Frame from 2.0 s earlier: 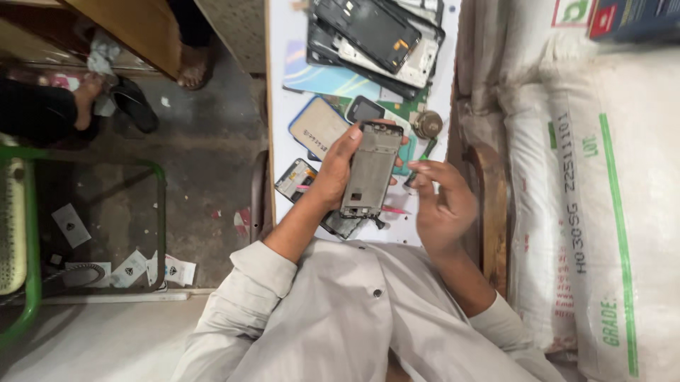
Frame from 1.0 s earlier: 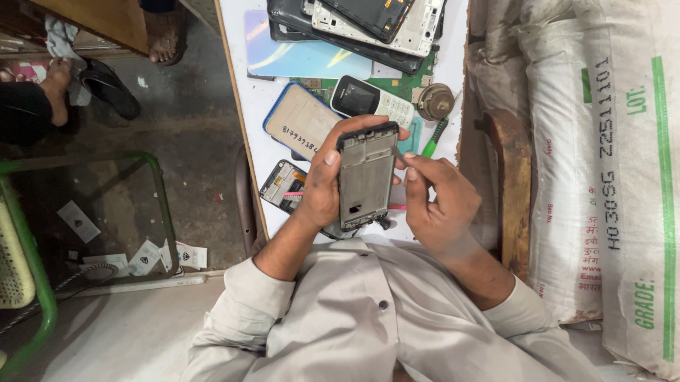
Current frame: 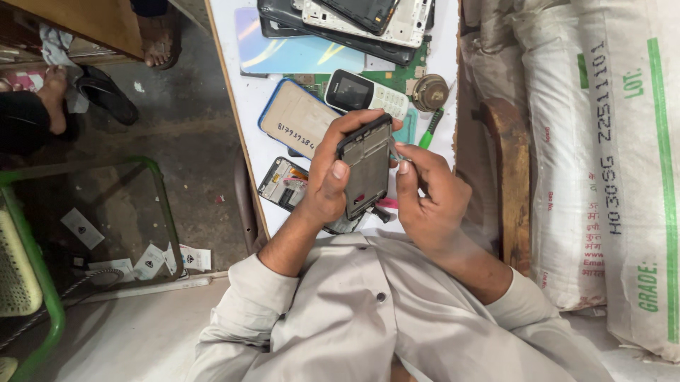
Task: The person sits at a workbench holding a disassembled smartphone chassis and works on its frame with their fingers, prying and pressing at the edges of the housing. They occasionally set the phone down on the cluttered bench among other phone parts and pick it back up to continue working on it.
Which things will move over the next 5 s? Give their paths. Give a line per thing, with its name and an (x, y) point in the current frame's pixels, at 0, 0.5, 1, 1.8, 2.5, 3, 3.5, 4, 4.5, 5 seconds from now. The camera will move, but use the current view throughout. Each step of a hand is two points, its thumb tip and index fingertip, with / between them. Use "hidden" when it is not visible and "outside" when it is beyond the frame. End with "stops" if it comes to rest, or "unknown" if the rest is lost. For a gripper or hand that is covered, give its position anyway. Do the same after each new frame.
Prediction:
thin metal blade: (397, 155) (387, 155) (386, 158) (366, 172) (396, 162) (402, 144) stops
left hand: (341, 163)/(374, 113) (346, 160)/(368, 115) (323, 160)/(358, 106) (306, 175)/(379, 120) (322, 150)/(373, 116) (335, 154)/(380, 117) (338, 153)/(381, 121) (341, 155)/(382, 124) (341, 158)/(383, 128) (336, 160)/(376, 128)
right hand: (403, 164)/(403, 147) (397, 165)/(393, 151) (397, 170)/(392, 153) (376, 181)/(372, 168) (403, 169)/(401, 150) (415, 153)/(411, 141) (406, 156)/(404, 142) (407, 157)/(403, 143) (404, 158)/(400, 146) (411, 157)/(407, 145)

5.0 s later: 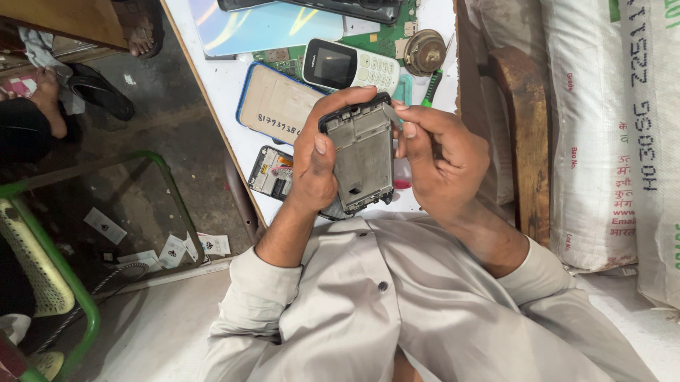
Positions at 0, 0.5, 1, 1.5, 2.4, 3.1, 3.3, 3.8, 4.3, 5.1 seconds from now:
thin metal blade: (394, 117) (391, 123) (395, 120) (395, 124) (394, 124) (395, 126) (393, 127) (396, 127) (404, 124) (397, 130)
right hand: (407, 126)/(401, 113) (401, 130)/(395, 117) (406, 130)/(401, 115) (409, 127)/(404, 114) (404, 128)/(399, 116) (407, 127)/(401, 118) (404, 130)/(400, 119) (409, 133)/(406, 121) (418, 134)/(416, 124) (409, 130)/(407, 122)

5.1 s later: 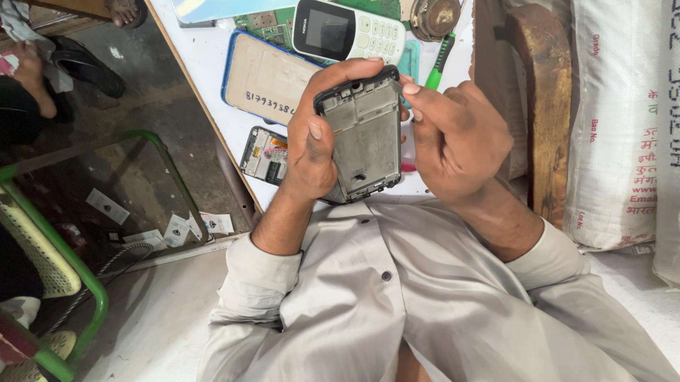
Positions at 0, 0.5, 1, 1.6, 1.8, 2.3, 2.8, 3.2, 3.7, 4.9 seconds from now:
thin metal blade: (402, 98) (405, 95) (404, 96) (395, 107) (397, 99) (397, 97) (400, 100) (383, 103) (390, 101) (396, 106)
left hand: (312, 127)/(366, 75) (319, 129)/(376, 75) (317, 130)/(370, 74) (329, 137)/(373, 75) (332, 138)/(372, 74) stops
right hand: (415, 97)/(413, 87) (413, 95)/(411, 83) (417, 98)/(414, 85) (409, 107)/(406, 95) (411, 103)/(407, 91) (413, 102)/(408, 92) (420, 107)/(413, 97) (394, 118)/(397, 98) (398, 116)/(408, 99) (408, 116)/(413, 111)

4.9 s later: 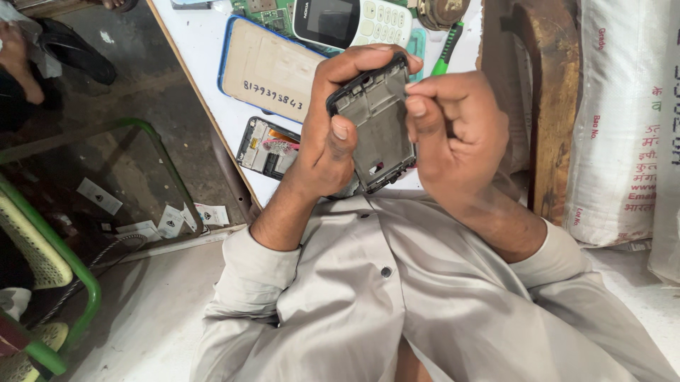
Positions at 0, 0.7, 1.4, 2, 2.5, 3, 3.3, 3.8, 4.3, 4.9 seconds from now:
thin metal blade: (402, 93) (404, 93) (407, 92) (410, 95) (398, 105) (408, 103) (410, 98) (407, 103) (410, 101) (415, 101)
left hand: (337, 130)/(376, 60) (342, 129)/(379, 58) (345, 137)/(383, 62) (344, 139)/(386, 62) (347, 141)/(388, 66) (348, 141)/(390, 67) (350, 142)/(392, 69) (348, 144)/(391, 70) (350, 143)/(393, 70) (353, 145)/(392, 71)
right hand: (414, 104)/(418, 99) (416, 101)/(419, 99) (421, 100)/(422, 98) (430, 101)/(431, 97) (427, 105)/(426, 104) (435, 104)/(433, 99) stops

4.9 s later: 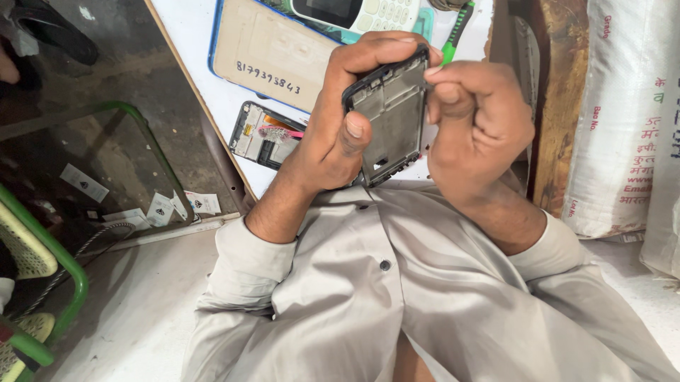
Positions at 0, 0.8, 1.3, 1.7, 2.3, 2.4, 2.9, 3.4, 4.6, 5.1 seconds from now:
gray smartphone chassis with black rim: (390, 116) (388, 117) (389, 118) (377, 112) (383, 118) (386, 120) (382, 122) stops
thin metal blade: (421, 83) (409, 91) (429, 83) (383, 93) (395, 87) (403, 82) (399, 83) (402, 83) (393, 91) (396, 86)
left hand: (356, 128)/(399, 48) (355, 129)/(399, 50) (354, 129)/(399, 50) (341, 120)/(384, 40) (359, 105)/(392, 59) (360, 102)/(392, 60) (362, 92)/(387, 55) (366, 95)/(392, 53) (365, 96)/(393, 48) (364, 92)/(391, 45)
right hand: (443, 87)/(437, 80) (438, 92)/(433, 88) (455, 91)/(449, 82) (401, 104)/(404, 94) (410, 97)/(418, 79) (411, 96)/(419, 79) (408, 97)/(415, 82) stops

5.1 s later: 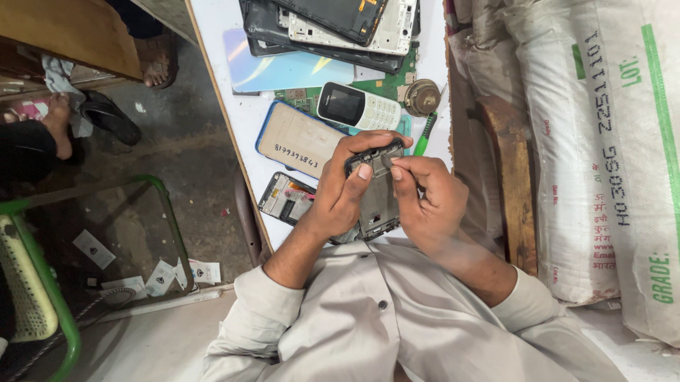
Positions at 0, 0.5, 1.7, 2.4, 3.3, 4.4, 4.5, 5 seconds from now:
gray smartphone chassis with black rim: (377, 190) (376, 191) (374, 193) (373, 191) (374, 194) (375, 160) (375, 156) (383, 162)
thin metal blade: (387, 164) (385, 164) (378, 164) (383, 164) (381, 165) (412, 106) (409, 108) hidden
left hand: (365, 166)/(382, 138) (365, 166)/(383, 140) (363, 164)/(382, 139) (353, 160)/(376, 135) (356, 163)/(385, 137) (357, 121)/(359, 98) (354, 117)/(357, 97) (375, 138)/(358, 115)
right hand: (394, 171)/(398, 163) (391, 170)/(395, 162) (386, 173)/(389, 163) (390, 170)/(391, 163) (391, 168)/(392, 161) (419, 126)/(411, 115) (419, 126)/(409, 114) (404, 120)/(406, 114)

